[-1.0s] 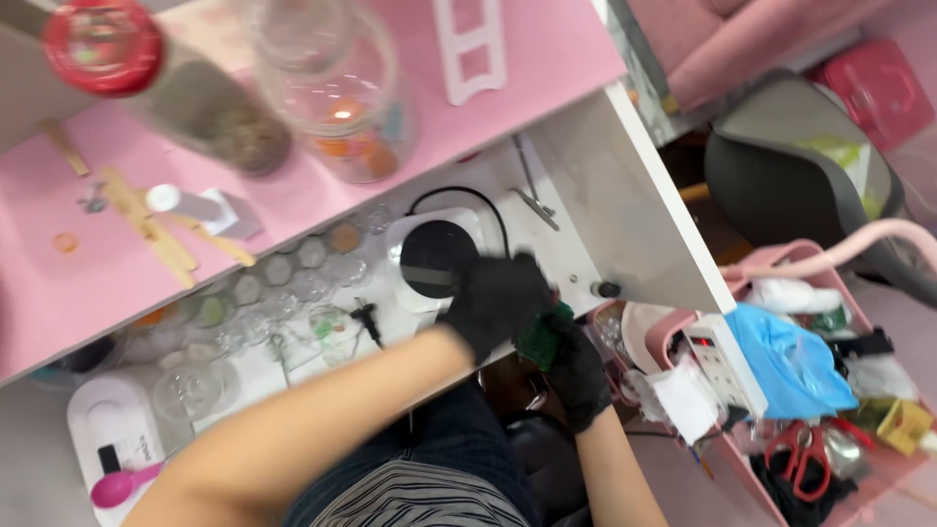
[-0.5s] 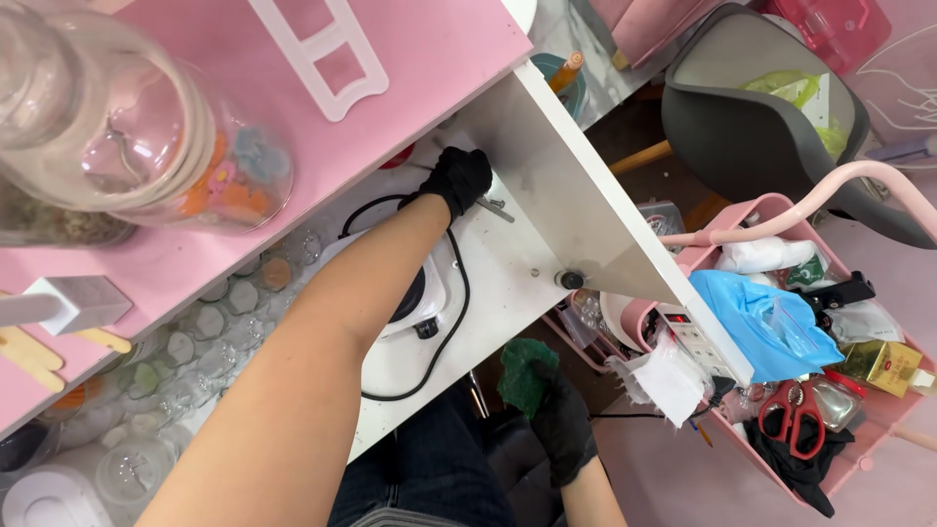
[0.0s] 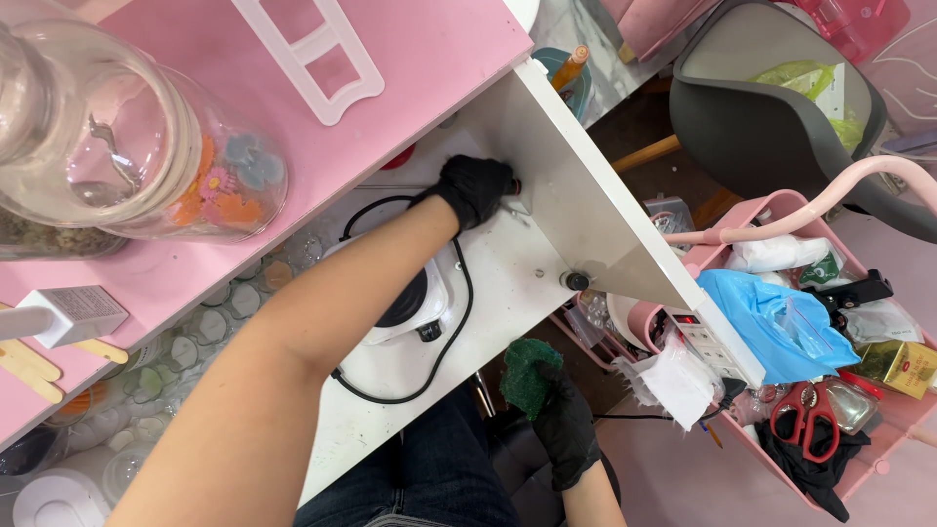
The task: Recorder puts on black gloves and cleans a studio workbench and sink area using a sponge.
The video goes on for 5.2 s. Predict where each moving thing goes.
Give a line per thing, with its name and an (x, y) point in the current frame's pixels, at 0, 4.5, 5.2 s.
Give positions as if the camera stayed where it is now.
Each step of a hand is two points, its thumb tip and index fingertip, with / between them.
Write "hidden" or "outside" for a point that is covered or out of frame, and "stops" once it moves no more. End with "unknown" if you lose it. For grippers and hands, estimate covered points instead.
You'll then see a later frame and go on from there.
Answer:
green scouring sponge: (529, 375) (466, 198) (472, 265)
bunch of metal tools and screwdriver: (508, 190) hidden (474, 517)
right hand: (553, 374)/(539, 364) (467, 212)/(469, 204) (491, 279)/(477, 256)

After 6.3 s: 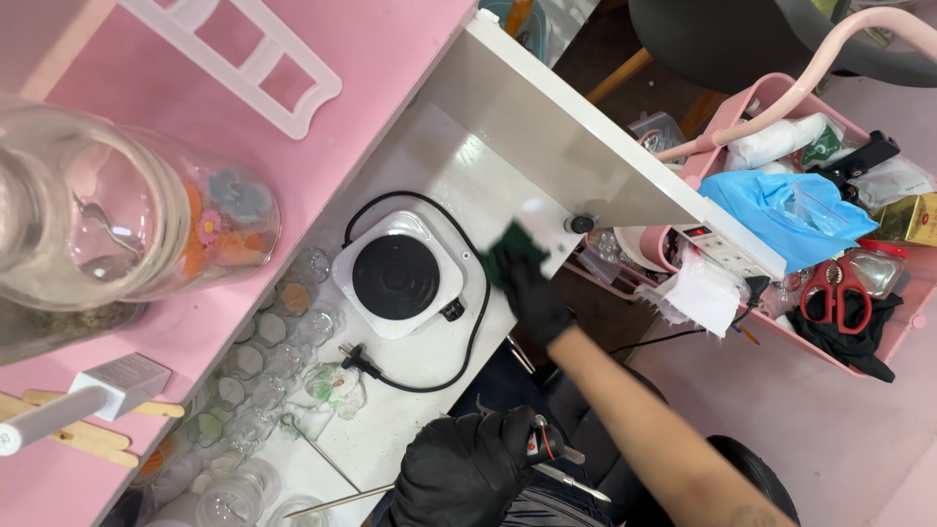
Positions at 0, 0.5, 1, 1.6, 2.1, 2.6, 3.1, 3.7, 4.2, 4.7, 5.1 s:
green scouring sponge: (512, 252) (514, 278) (499, 291) (490, 334) (487, 326) (467, 339) (464, 358) (454, 351) stops
bunch of metal tools and screwdriver: (545, 449) (545, 447) (546, 445) hidden hidden (539, 447) (533, 490) outside outside outside outside
crumpled white wipe: (341, 392) (341, 392) (341, 392) (341, 392) (341, 392) (341, 392) (341, 392) (341, 392) (327, 405) (315, 415) (305, 394)
green-stained wipe: (321, 385) (321, 385) (321, 385) (321, 385) (321, 385) (321, 385) (321, 385) (321, 385) (321, 385) (320, 402) (320, 417)
right hand: (506, 275)/(504, 249) (518, 286)/(510, 264) (498, 304)/(505, 285) (498, 333)/(498, 319) (498, 332)/(501, 312) (488, 334)/(483, 324) (474, 363)/(469, 348) (396, 412)/(369, 398) (345, 412)/(315, 382) (319, 419)/(316, 412) (340, 389)/(322, 375)

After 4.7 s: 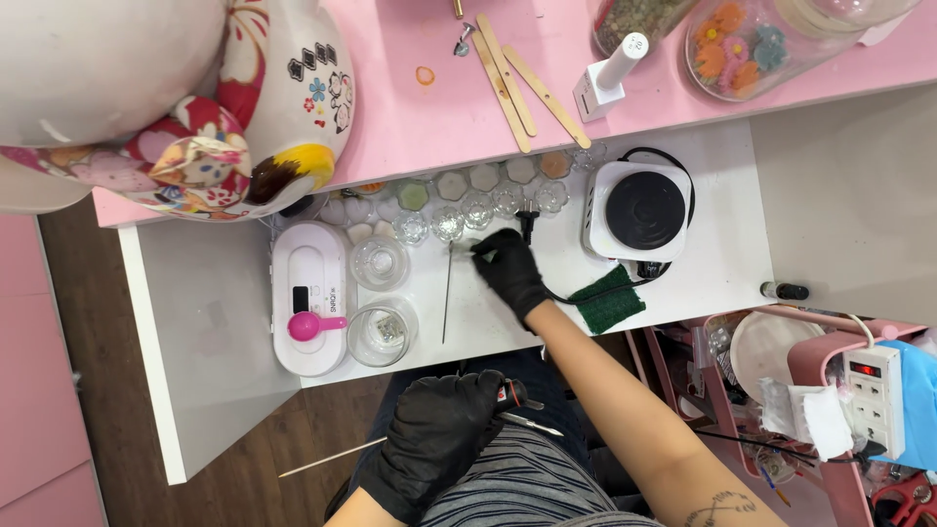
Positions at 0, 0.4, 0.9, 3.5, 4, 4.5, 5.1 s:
bunch of metal tools and screwdriver: (509, 401) (500, 393) (501, 377) hidden hidden (563, 349) (551, 358)
crumpled white wipe: (477, 252) (479, 232) (495, 242) hidden hidden (655, 286) (659, 294)
green-stained wipe: (484, 246) (480, 256) (488, 272) (510, 247) stops
right hand: (477, 257)/(480, 251) (508, 251)/(499, 232) (507, 254)/(507, 237) (734, 177)/(734, 162) (698, 227)/(688, 214) (669, 298)/(666, 277) (741, 283)/(747, 251)

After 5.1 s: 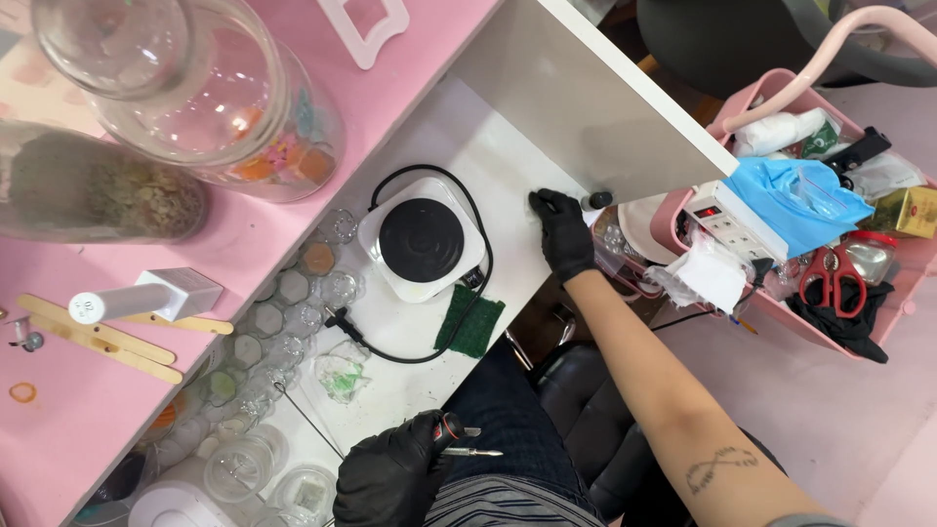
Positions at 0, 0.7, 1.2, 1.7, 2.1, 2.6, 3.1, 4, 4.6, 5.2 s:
white electric hot plate with black cord: (422, 240) (422, 240) (422, 240) (422, 240) (422, 240) (422, 240) (420, 248) (421, 247) (465, 246) (472, 253)
bunch of metal tools and screwdriver: (449, 435) (461, 440) (410, 396) (387, 404) (381, 407) (361, 420) stops
crumpled white wipe: (502, 281) (509, 298) (493, 324) stops
left hand: (445, 462)/(447, 416) (454, 460)/(454, 423) (411, 399)/(403, 395) (404, 391)/(398, 367) (400, 405)/(411, 369) (428, 351)/(430, 341) (438, 337)/(428, 321) (450, 350)/(443, 333) (467, 319)/(453, 320) (438, 305)/(426, 295)
right hand: (552, 223)/(532, 197) (507, 294)/(506, 272) (501, 252)/(504, 239) (516, 249)/(512, 239) (505, 250)/(508, 240) (494, 255)/(495, 250) (492, 261)/(487, 253) (486, 252)/(488, 251) (527, 259)/(530, 257) (536, 288)/(530, 272)

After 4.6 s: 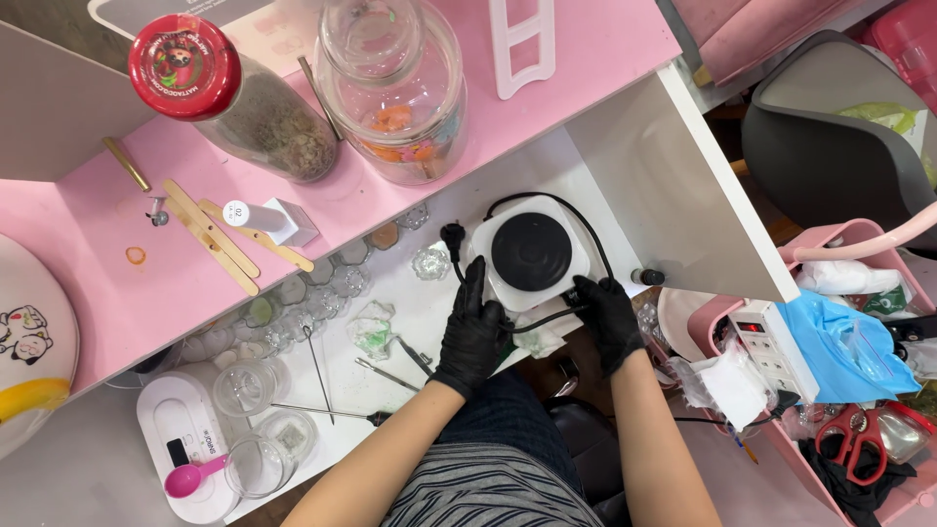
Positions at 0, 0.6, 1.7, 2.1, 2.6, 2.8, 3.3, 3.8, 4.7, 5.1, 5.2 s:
green scouring sponge: (505, 346) (505, 346) (505, 346) (505, 346) (505, 346) (505, 346) (485, 317) (474, 279) (452, 203) hidden hidden
white electric hot plate with black cord: (530, 252) (530, 262) (562, 199) (550, 200) (537, 188) stops
left hand: (506, 320)/(494, 315) (481, 299)/(474, 285) (560, 325)/(581, 294) (543, 266)/(547, 227) (568, 334)/(578, 292) (603, 345)/(623, 310) (623, 336)/(639, 288) (598, 320)/(633, 267) (604, 303)/(628, 265) (597, 297)/(624, 257) (596, 298)/(622, 258)
right hand: (573, 287)/(577, 286) (572, 317)/(571, 300) (604, 275)/(604, 261) (595, 301)/(595, 283) (525, 343)/(540, 317) (539, 321)/(553, 302) (505, 317)/(509, 299) (456, 169)/(467, 150) (460, 211)/(457, 198) (456, 186)/(471, 165) (453, 192)/(473, 169)

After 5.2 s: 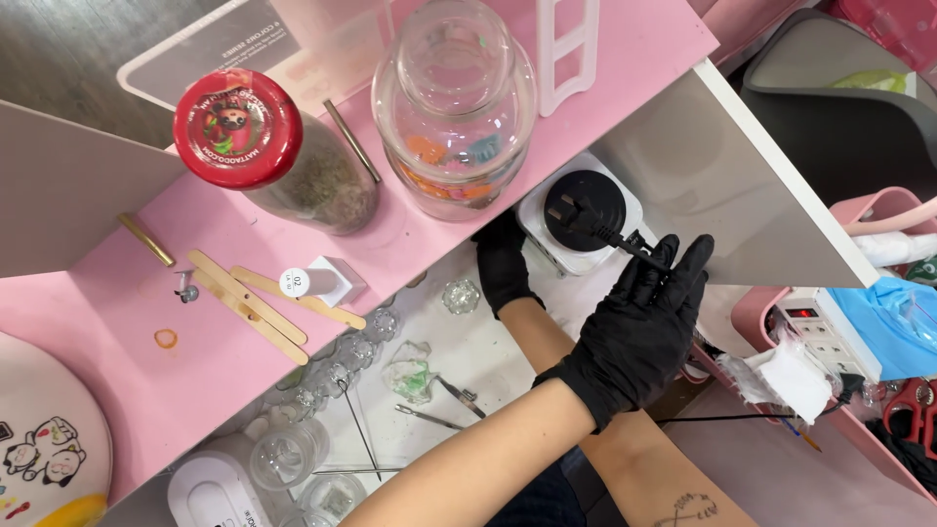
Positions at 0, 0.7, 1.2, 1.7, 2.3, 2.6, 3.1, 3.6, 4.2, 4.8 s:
green scouring sponge: hidden hidden hidden hidden (645, 285) (578, 278) (557, 287) (579, 308) (533, 335) (538, 320)
crumpled white wipe: (588, 342) (588, 342) (588, 342) (588, 342) (588, 342) (588, 342) (588, 342) (550, 336) (494, 265) (477, 274)
small faceted glass cup: (461, 296) (461, 296) (461, 296) (461, 296) (461, 296) (461, 296) (461, 296) (461, 296) (467, 317) (473, 338)
left hand: (672, 316)/(695, 271) (663, 318)/(684, 269) (592, 340)/(592, 306) (510, 264)/(511, 243) (523, 261)/(521, 255) (530, 263)/(524, 249) (528, 257)/(521, 246) (520, 321)/(522, 308) (466, 268)/(470, 250) (484, 353)/(452, 298)
right hand: (479, 220)/(494, 194) (472, 244)/(464, 252) (472, 253)/(465, 250) (493, 330)/(487, 318) (630, 286)/(621, 272) (569, 276)/(561, 276) (542, 291)/(536, 286) (574, 309)/(571, 299) (532, 331)/(521, 323) (534, 329)/(516, 324)

